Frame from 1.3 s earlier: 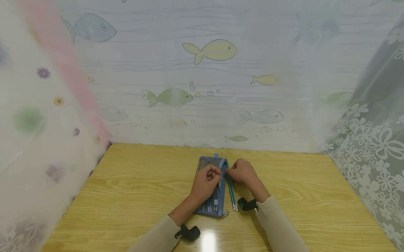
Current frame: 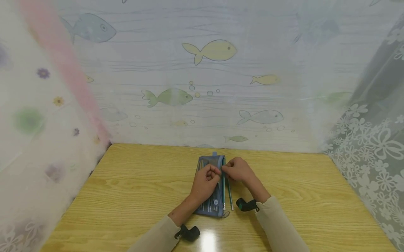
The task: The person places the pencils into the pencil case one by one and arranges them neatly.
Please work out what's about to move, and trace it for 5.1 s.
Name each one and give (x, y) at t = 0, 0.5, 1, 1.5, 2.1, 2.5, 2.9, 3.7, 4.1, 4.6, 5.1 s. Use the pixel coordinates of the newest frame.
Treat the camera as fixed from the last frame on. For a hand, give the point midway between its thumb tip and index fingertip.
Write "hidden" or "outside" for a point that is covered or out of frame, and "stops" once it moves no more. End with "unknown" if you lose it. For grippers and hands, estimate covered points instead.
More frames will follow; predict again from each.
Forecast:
green pencil with eraser: (223, 183) (223, 182) (222, 180) (222, 180) (223, 180) (221, 176) (219, 176) (216, 174) hidden hidden hidden
right hand: (225, 171) (222, 171) (220, 168) (220, 168) (220, 167) (220, 167) (219, 168) (218, 168) (217, 167) (219, 166) (225, 170)

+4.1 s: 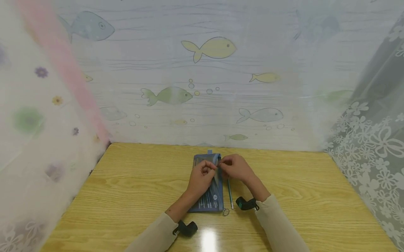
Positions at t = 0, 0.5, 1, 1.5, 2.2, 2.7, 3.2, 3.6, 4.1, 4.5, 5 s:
right hand: (217, 166) (219, 165) (225, 169) (228, 174) (229, 175) (228, 175) (228, 173) (227, 173) (223, 173) stops

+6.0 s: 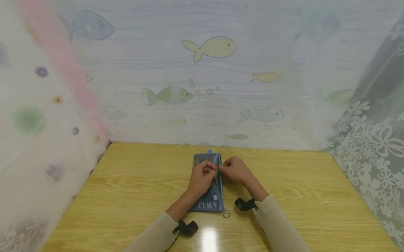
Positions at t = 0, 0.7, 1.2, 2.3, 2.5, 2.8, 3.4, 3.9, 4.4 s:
right hand: (219, 171) (216, 172) (216, 171) (216, 172) (217, 171) (220, 168) (222, 165) (223, 165) (227, 163)

